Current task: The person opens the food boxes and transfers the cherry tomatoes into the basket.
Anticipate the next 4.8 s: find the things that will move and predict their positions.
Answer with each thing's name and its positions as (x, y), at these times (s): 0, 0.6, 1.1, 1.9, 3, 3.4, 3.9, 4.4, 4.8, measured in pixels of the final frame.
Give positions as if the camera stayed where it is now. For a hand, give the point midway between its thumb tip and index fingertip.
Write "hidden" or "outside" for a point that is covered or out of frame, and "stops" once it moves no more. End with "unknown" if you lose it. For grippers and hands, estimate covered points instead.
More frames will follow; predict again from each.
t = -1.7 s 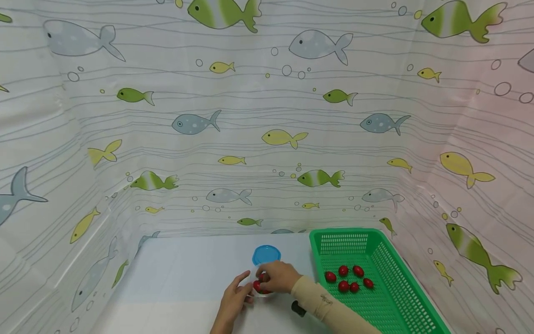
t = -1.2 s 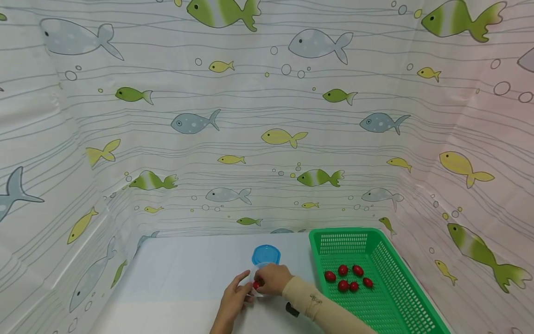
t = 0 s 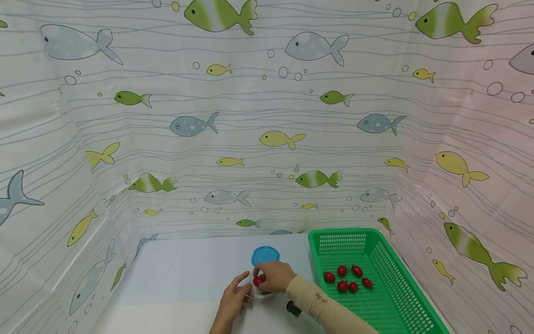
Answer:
red cherry tomato: (258, 281) (263, 272) (270, 266) (301, 250) (331, 265) (332, 280) (331, 287) stops
right hand: (252, 285) (257, 276) (263, 271) (296, 254) (326, 268) (327, 282) (327, 287) (325, 280) (320, 260)

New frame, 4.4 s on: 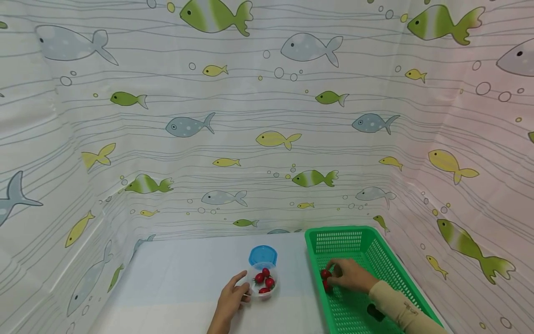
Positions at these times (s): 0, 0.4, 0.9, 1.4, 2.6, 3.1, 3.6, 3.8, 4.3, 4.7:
right hand: (322, 277) (317, 258) (302, 250) (280, 248) (254, 270) (252, 278) stops

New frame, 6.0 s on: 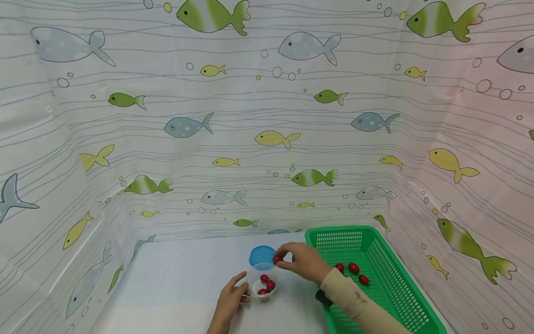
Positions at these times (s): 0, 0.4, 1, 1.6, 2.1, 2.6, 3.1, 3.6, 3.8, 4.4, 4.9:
red cherry tomato with stem: (277, 260) (294, 254) (314, 251) (331, 263) (339, 283) (340, 290) stops
right hand: (271, 263) (289, 257) (309, 254) (327, 267) (335, 287) (335, 292) (334, 289) (321, 265) (314, 260) (284, 257) (263, 270)

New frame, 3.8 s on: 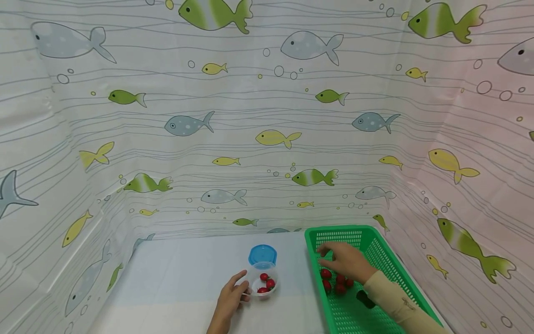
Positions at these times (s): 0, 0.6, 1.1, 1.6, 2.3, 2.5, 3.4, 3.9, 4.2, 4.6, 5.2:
red cherry tomato: (262, 290) (262, 290) (262, 290) (262, 290) (262, 290) (262, 290) (258, 288) (257, 286) (258, 282) (261, 277) (269, 268)
right hand: (314, 260) (284, 256) (263, 269) (255, 281) (254, 291) (254, 293) (251, 292) (251, 291) (252, 286) (254, 281) (262, 271)

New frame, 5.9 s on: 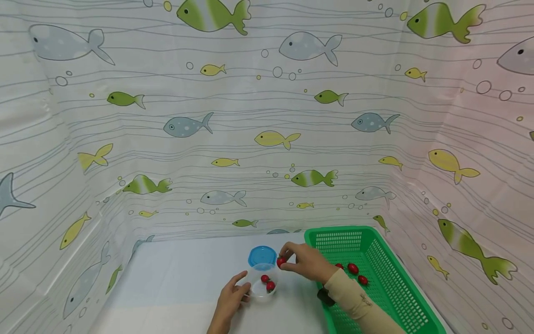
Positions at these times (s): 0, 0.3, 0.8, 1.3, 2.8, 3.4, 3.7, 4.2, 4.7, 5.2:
red cherry tomato: (281, 263) (290, 258) (306, 255) (328, 255) (349, 274) hidden hidden hidden hidden hidden
right hand: (276, 264) (287, 261) (303, 258) (324, 257) (345, 275) (333, 264) (322, 260) (299, 258) (283, 255) (269, 266)

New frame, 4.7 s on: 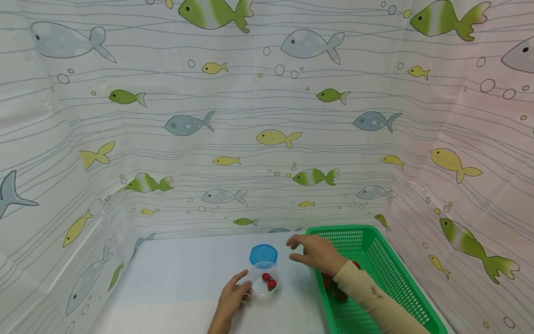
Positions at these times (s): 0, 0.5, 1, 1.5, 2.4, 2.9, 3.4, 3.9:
red cherry tomato: (272, 284) (272, 284) (272, 284) (271, 282) (268, 280) (268, 278) (266, 271) (271, 264)
right hand: (284, 254) (270, 265) (263, 280) (262, 287) (262, 290) (260, 287) (258, 279) (263, 269)

